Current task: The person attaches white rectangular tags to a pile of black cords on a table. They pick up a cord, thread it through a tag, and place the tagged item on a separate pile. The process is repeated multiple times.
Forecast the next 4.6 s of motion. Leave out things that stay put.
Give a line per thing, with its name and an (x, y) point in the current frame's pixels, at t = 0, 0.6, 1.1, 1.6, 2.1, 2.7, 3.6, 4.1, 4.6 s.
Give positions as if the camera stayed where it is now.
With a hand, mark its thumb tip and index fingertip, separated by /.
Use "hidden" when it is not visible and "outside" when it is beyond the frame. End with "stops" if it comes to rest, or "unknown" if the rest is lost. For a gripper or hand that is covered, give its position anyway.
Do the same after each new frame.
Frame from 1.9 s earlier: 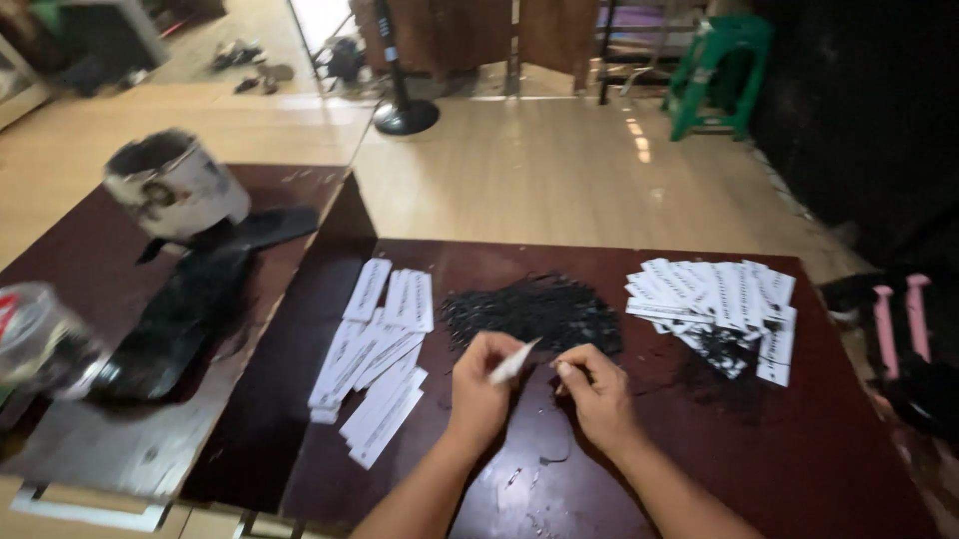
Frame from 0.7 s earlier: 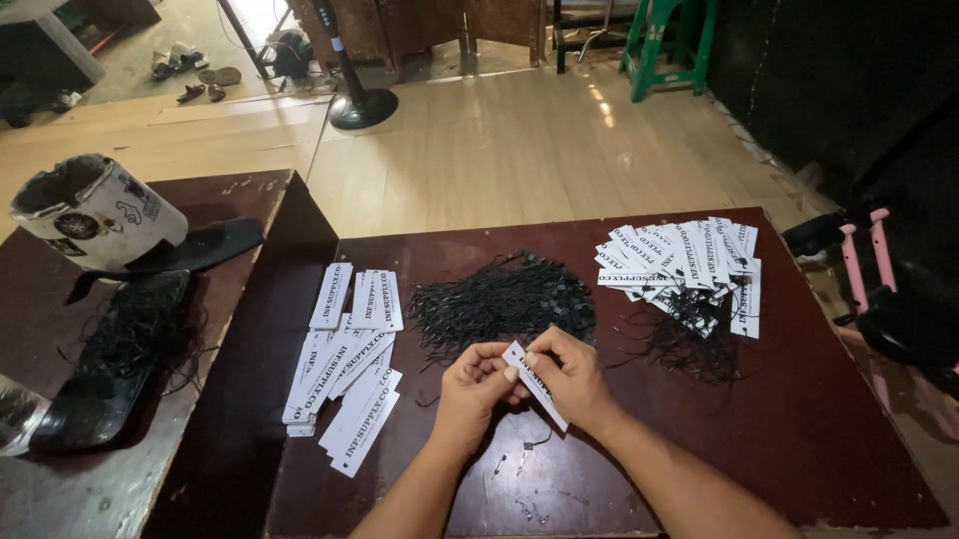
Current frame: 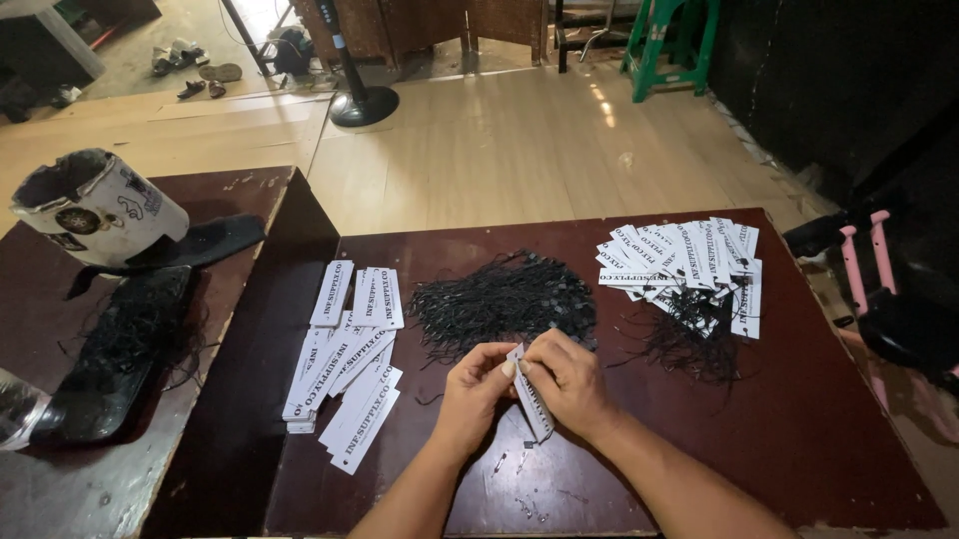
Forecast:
white rectangular printed tag: (529, 395) (513, 405) (510, 404) (502, 414) (503, 418) (504, 419) (516, 324) stops
thin black cord: (545, 436) (545, 429) (546, 427) (545, 428) (545, 427) (543, 428) (506, 362) (532, 372) (524, 363)
left hand: (515, 364)/(518, 350) (515, 360)/(520, 361) (510, 357)/(521, 366) (515, 363)/(515, 375) (515, 363)/(512, 378) (506, 359)/(503, 377) (467, 340)/(463, 354) (527, 382)/(520, 376) (495, 355)/(492, 373)
right hand: (525, 357)/(526, 365) (524, 358)/(528, 366) (527, 358)/(529, 368) (523, 363)/(530, 374) (522, 366)/(530, 376) (519, 377)/(518, 373) (541, 352)/(540, 355) (543, 345)/(543, 348) (543, 344)/(543, 348)

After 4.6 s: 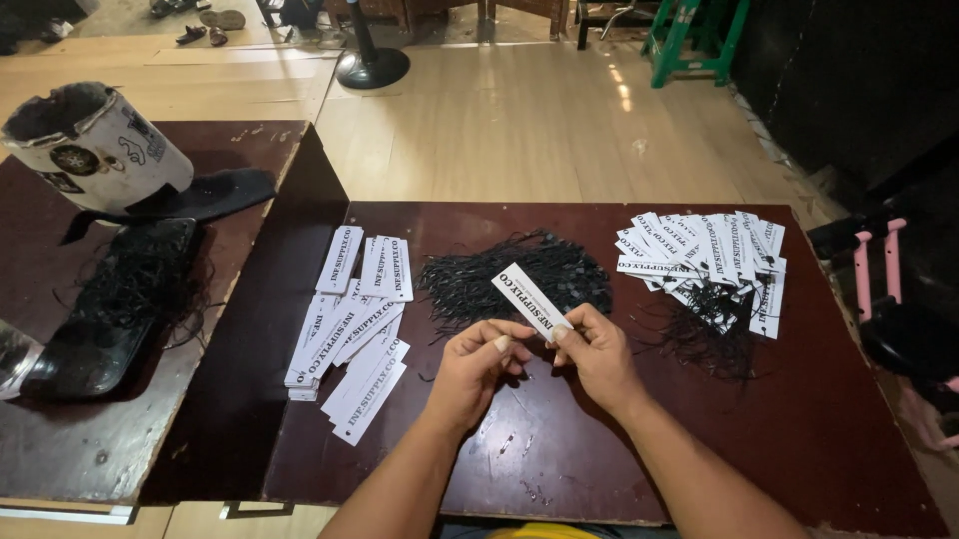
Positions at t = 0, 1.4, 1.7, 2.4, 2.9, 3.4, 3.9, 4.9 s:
white rectangular printed tag: (532, 302) (603, 254) (618, 251) (712, 236) (791, 263) (787, 287) (803, 299) (784, 309)
thin black cord: (538, 347) (566, 338) (612, 332) (660, 329) (740, 340) (741, 349) hidden hidden
left hand: (511, 338)/(506, 355) (539, 364)/(536, 370) (548, 374)/(543, 378) (542, 364)/(544, 337) (533, 359)/(534, 335) (531, 357)/(532, 333) (529, 352)/(531, 335) (532, 356)/(536, 348)
right hand: (557, 329)/(556, 333) (621, 294)/(615, 301) (634, 286)/(630, 301) (706, 274)/(708, 279) (788, 298)/(795, 294) (790, 308)/(788, 299) (790, 304)/(782, 303) (583, 348)/(580, 343)

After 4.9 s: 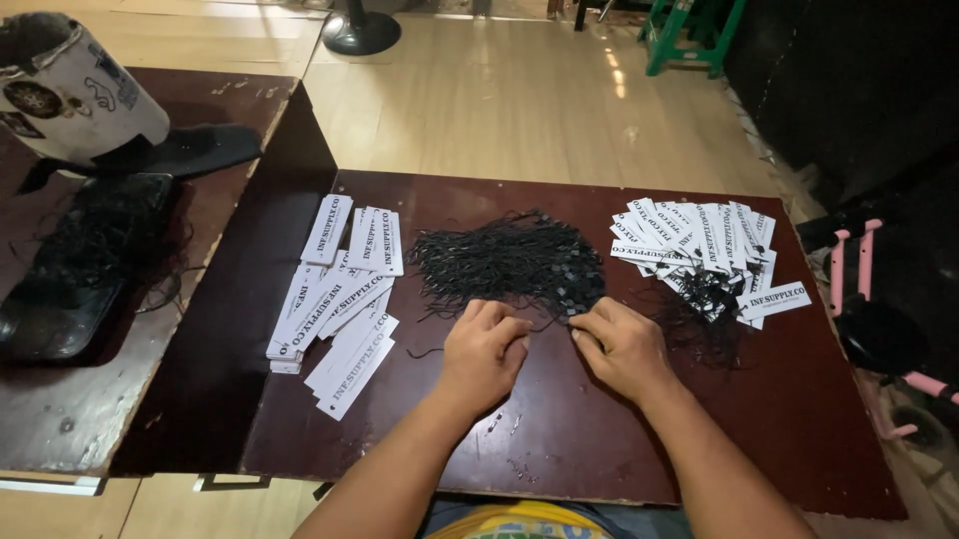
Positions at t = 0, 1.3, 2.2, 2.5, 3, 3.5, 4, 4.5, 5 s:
thin black cord: hidden hidden (570, 306) (568, 302) (617, 296) (566, 327) (541, 326) (542, 339) (517, 333)
left hand: (524, 337)/(528, 329) (505, 317)/(509, 308) (522, 299)/(521, 302) (515, 291)/(518, 293) (511, 284)/(509, 296) (507, 284)/(512, 286) (542, 311)/(533, 332) (540, 313)/(531, 316) (496, 275)/(486, 301)
right hand: (575, 331)/(572, 326) (536, 311)/(545, 317) (600, 287)/(598, 279) (598, 285)/(591, 281) (657, 279)/(650, 275) (588, 323)/(577, 325) (551, 344)/(545, 325) (554, 331)/(548, 327) (545, 359)/(524, 379)

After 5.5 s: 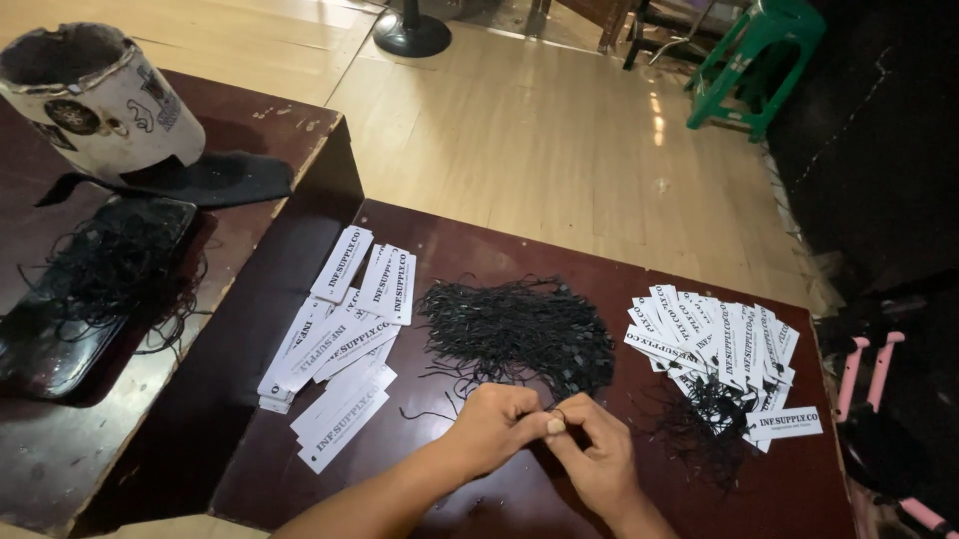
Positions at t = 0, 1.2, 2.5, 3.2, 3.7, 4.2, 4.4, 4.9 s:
white rectangular printed tag: hidden hidden (327, 330) (475, 394) (481, 401) (499, 438) (494, 455) (490, 447)
thin black cord: (556, 416) (508, 438) (501, 452) (509, 449) (524, 448) (544, 441) (532, 455) (533, 426)
left hand: (557, 418)/(512, 429) (501, 415)/(476, 427) (350, 343)/(327, 338) (469, 374)/(454, 371) (476, 383)/(467, 360) (487, 393)/(502, 422) (503, 414)/(504, 425) (511, 420)/(518, 406)
right hand: (548, 423)/(556, 432) (519, 440)/(519, 446) (507, 446)/(506, 454) (518, 437)/(514, 440) (528, 422)/(527, 432) (543, 418)/(541, 425) (534, 427)/(532, 432) (540, 418)/(537, 420)

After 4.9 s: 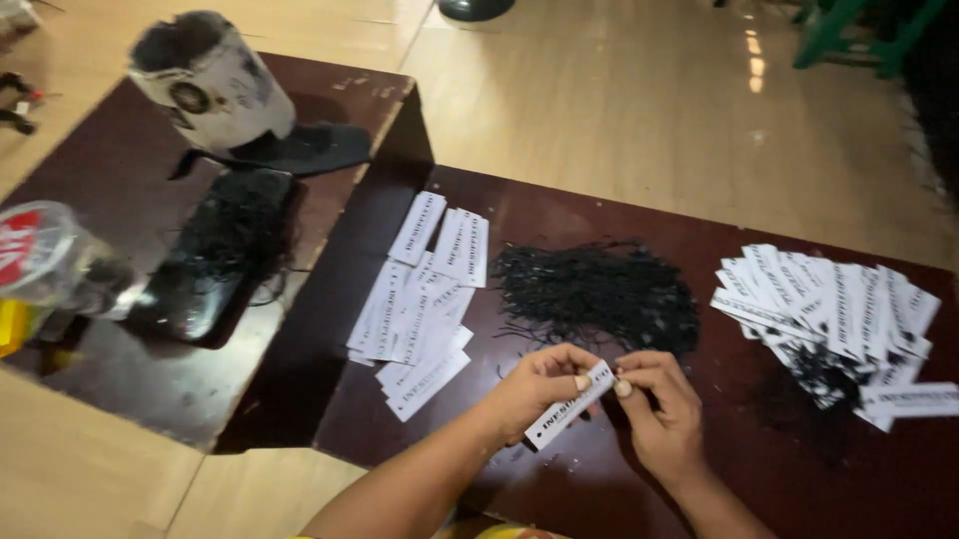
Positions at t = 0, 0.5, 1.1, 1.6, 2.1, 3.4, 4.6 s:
white rectangular printed tag: (569, 406) (592, 395) (603, 371) (591, 359) (617, 375) (620, 368) (612, 393)
thin black cord: (616, 388) (622, 388) (643, 391) (606, 385) hidden hidden hidden
left hand: (592, 381)/(599, 368) (610, 377)/(620, 358) (610, 398)/(623, 356) (597, 365)/(599, 334) (619, 379)/(633, 369) (616, 383)/(636, 356) (616, 375)/(607, 386)
right hand: (623, 380)/(620, 382) (628, 374)/(629, 377) (653, 370)/(649, 376) (617, 384)/(617, 396) (624, 375)/(622, 394) (625, 355)/(624, 381) (625, 369)/(613, 392)

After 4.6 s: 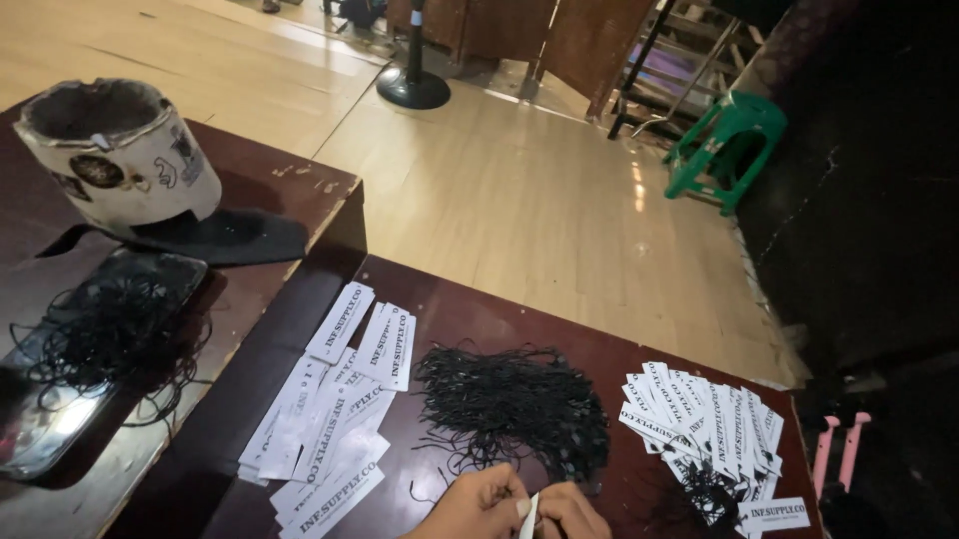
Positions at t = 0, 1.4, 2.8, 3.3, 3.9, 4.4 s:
white rectangular printed tag: (529, 520) outside outside outside (572, 477) (614, 450)
thin black cord: hidden (534, 513) (533, 523) (531, 518) (510, 494) (542, 505)
left hand: (532, 496)/(523, 508) (527, 507)/(519, 515) (521, 502)/(514, 512) (519, 497)/(511, 509) (479, 443)/(472, 456) (519, 526)/(517, 514)
right hand: (544, 498)/(531, 523) (538, 507)/(537, 513) (538, 512)/(533, 509) (538, 520)/(529, 496) (548, 510)/(548, 501) (590, 489)/(588, 479)

